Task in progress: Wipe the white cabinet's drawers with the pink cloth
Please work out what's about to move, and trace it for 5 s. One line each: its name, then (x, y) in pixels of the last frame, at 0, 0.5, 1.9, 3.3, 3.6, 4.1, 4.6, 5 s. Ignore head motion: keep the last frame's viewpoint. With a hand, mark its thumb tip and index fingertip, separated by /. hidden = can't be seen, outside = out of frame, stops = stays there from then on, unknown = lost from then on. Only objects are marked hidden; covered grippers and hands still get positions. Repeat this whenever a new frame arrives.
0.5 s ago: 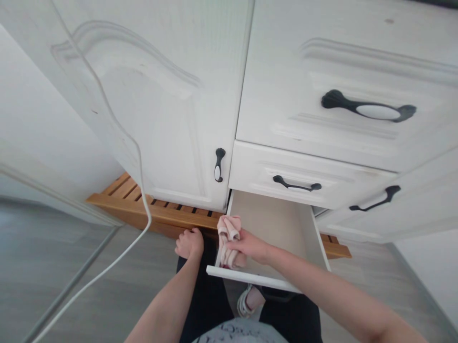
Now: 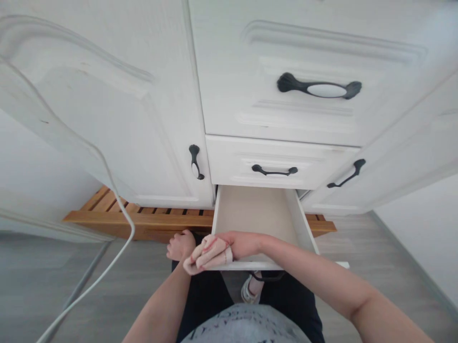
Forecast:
pink cloth with red print: (209, 253) hidden (305, 196) (294, 200) (267, 218) (227, 194) (237, 204) (244, 210)

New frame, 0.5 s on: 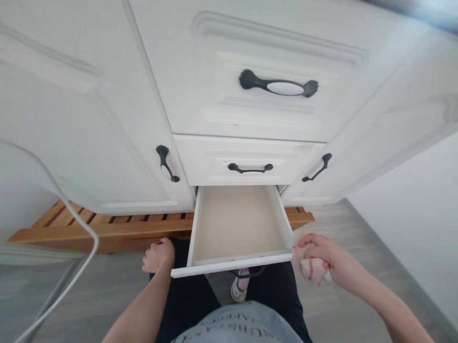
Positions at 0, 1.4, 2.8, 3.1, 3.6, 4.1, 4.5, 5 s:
pink cloth with red print: hidden (282, 191) (274, 195) (249, 215) (207, 195) (219, 204) (227, 210) (274, 209)

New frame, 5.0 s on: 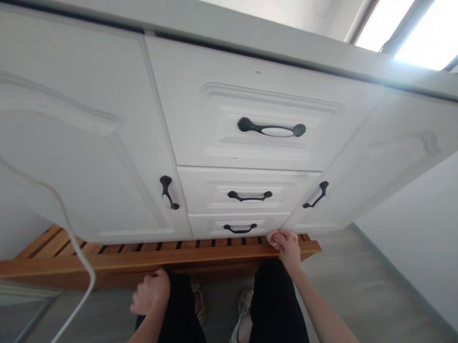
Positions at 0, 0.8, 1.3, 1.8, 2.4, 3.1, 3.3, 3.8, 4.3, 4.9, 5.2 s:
pink cloth with red print: (277, 238) (221, 228) (231, 230) (221, 239) (287, 241) (250, 299) (250, 299) (251, 300) (253, 285) (268, 282) (274, 282)
left hand: (156, 272)/(154, 279) (153, 273)/(153, 280) (153, 273)/(153, 280) (155, 272)/(154, 280) (160, 269)/(156, 279) (229, 272)/(250, 276) (240, 286)/(240, 277) (242, 291)/(239, 272) (229, 279)/(226, 272) (215, 283)/(218, 264) (220, 285)/(221, 274)
right hand: (280, 245)/(272, 238) (217, 235)/(211, 226) (228, 237)/(222, 224) (223, 245)/(216, 233) (286, 244)/(289, 235) (284, 273)/(257, 278) (268, 294)/(256, 282) (264, 299)/(258, 275) (286, 285)/(284, 280) (321, 266)/(316, 264) (328, 268)/(324, 265)

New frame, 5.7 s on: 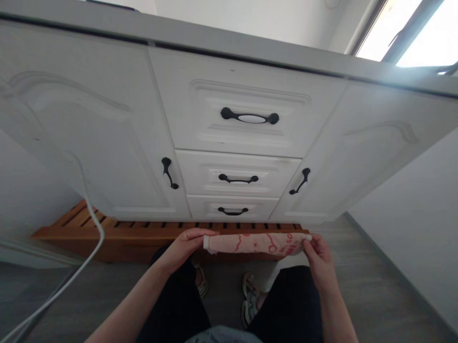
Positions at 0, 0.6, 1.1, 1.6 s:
pink cloth with red print: (255, 244) (249, 257) (230, 258) (242, 259)
left hand: (207, 241)/(212, 237) (213, 243)/(213, 240) (232, 251)/(233, 245) (229, 258)/(227, 245)
right hand: (305, 243)/(306, 240) (286, 237)/(288, 244) (240, 254)/(239, 254) (248, 250)/(246, 243)

